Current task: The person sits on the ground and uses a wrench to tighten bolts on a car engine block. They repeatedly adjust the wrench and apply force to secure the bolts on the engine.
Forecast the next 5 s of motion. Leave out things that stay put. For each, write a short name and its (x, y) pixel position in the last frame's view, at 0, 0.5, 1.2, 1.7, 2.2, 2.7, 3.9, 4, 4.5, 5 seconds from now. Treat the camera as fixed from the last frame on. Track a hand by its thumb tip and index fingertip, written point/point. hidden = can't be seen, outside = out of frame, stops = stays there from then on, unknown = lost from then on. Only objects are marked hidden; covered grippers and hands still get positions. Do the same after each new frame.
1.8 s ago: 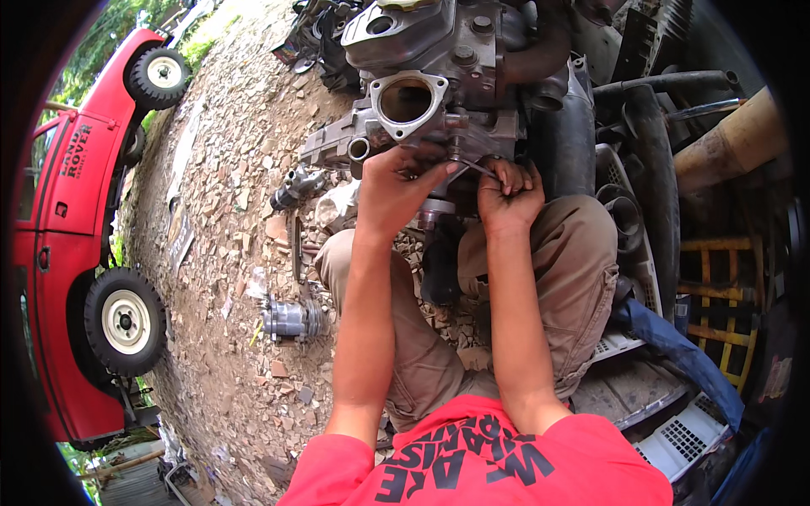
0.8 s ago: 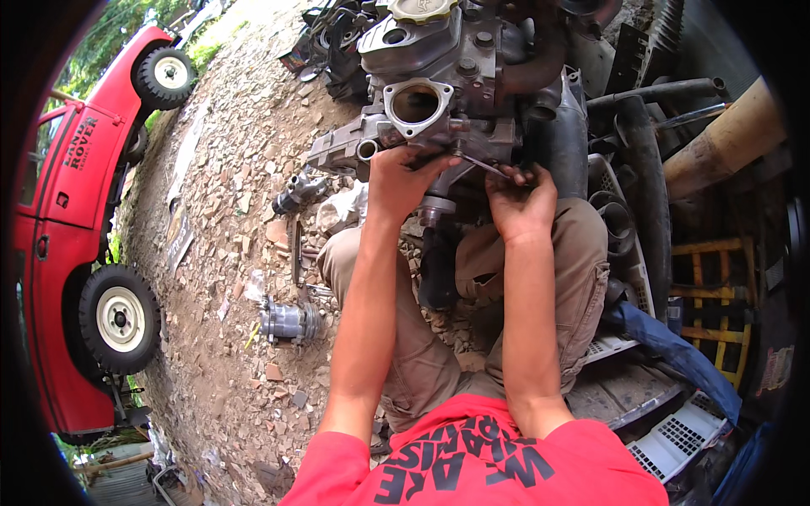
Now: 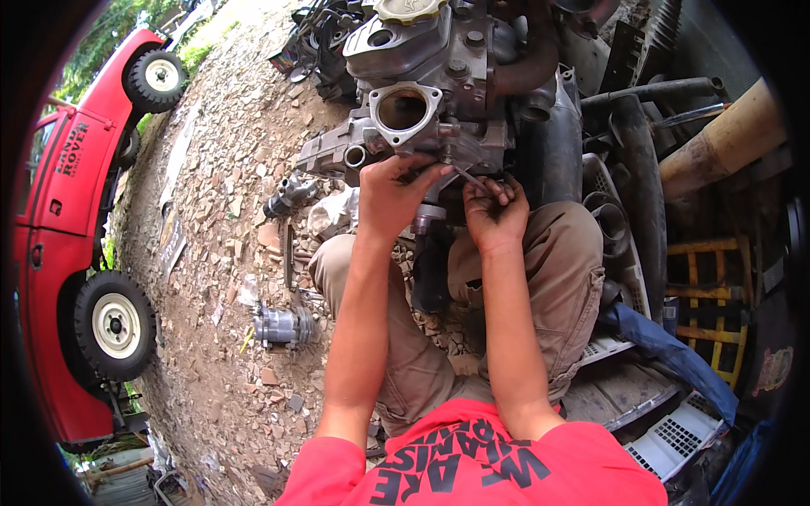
silver metal wrench: (475, 182) (483, 171) (487, 178) (473, 177) (468, 178) (499, 177) (469, 189) stops
right hand: (508, 175)/(511, 195) (534, 159)/(528, 181) (552, 166)/(540, 197) (505, 169)/(504, 183) (500, 171)/(478, 169) (567, 174)/(547, 175) (477, 188)/(471, 186) (476, 186)/(467, 185) (486, 183)/(475, 181) (486, 184)/(479, 181)

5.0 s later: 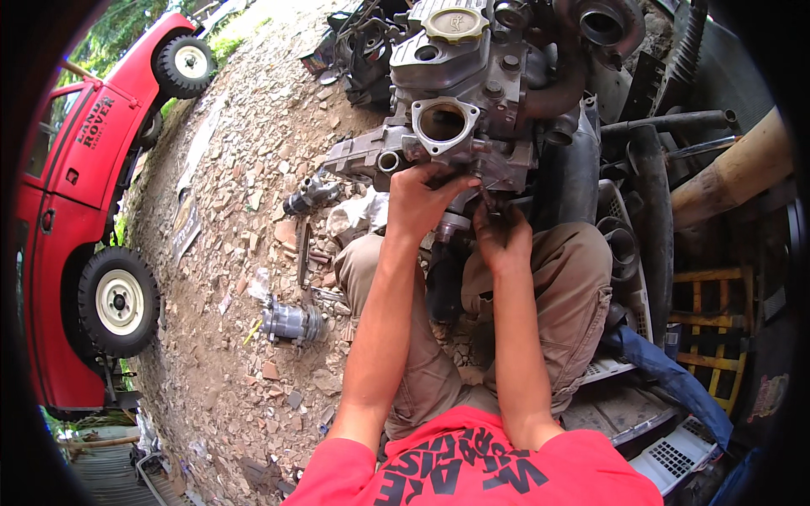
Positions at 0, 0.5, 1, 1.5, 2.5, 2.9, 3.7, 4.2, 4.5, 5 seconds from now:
silver metal wrench: (489, 201) (494, 202) (514, 195) (517, 195) (498, 201) (470, 141) (515, 200) (493, 191) (489, 189) (513, 189)
left hand: (472, 181)/(452, 174) (469, 181)/(452, 176) (473, 186)/(454, 176) (475, 190)/(468, 183) (474, 183)/(460, 174) (465, 181)/(455, 177) (480, 197)/(470, 185) (473, 182)/(462, 173) stops
right hand: (507, 201)/(501, 198) (522, 199)/(517, 195) (576, 192)/(564, 200) (575, 195)/(565, 203) (526, 193)/(522, 192) (688, 195)/(663, 192) (532, 186)/(514, 192) (513, 187)/(500, 193) (509, 186)/(493, 192) (546, 191)/(541, 198)

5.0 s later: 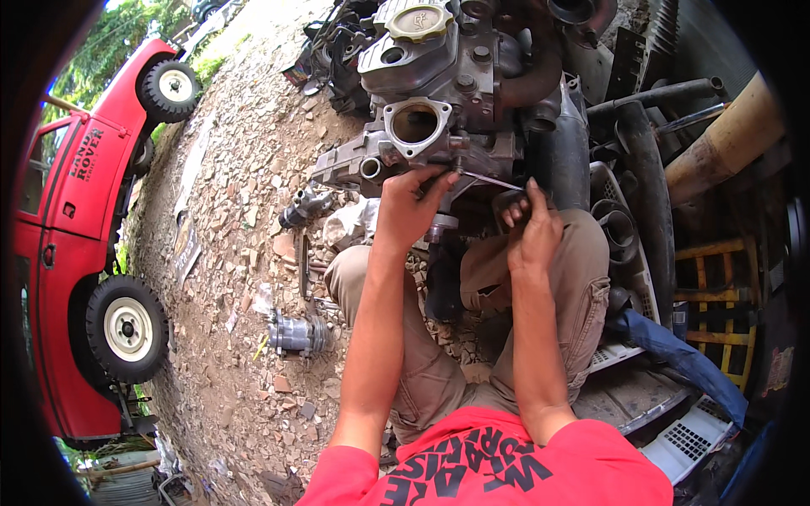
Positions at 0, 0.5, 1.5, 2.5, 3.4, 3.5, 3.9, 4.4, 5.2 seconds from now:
silver metal wrench: (500, 183) (502, 185) (505, 187) (483, 189) (494, 195) (489, 197) (487, 193) (489, 188) (482, 196)
right hand: (533, 182)/(529, 189) (536, 180)/(519, 185) (533, 181)/(524, 191) (503, 187)/(494, 190) (519, 185)/(509, 194) (514, 188)/(505, 193) (505, 194)/(498, 194) (514, 190)/(504, 191) (498, 198)/(490, 196)

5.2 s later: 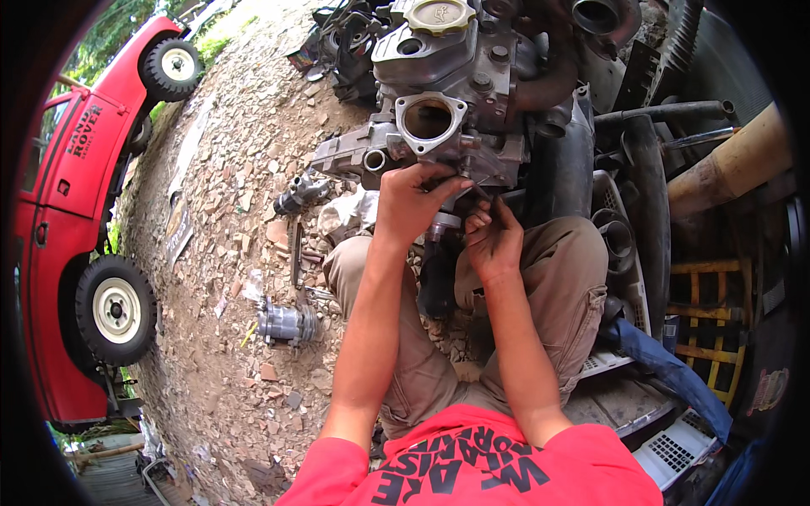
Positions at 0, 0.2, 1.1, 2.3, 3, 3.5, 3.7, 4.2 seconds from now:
silver metal wrench: (485, 195) (479, 192) (510, 191) (471, 191) (484, 188) (513, 188) stops
right hand: (500, 198)/(492, 196) (488, 192)/(481, 187) (546, 191)/(533, 199) (484, 194)/(473, 190) (504, 194)/(493, 194) (533, 188)/(527, 186) (525, 186)/(517, 191) (543, 183)/(524, 188)

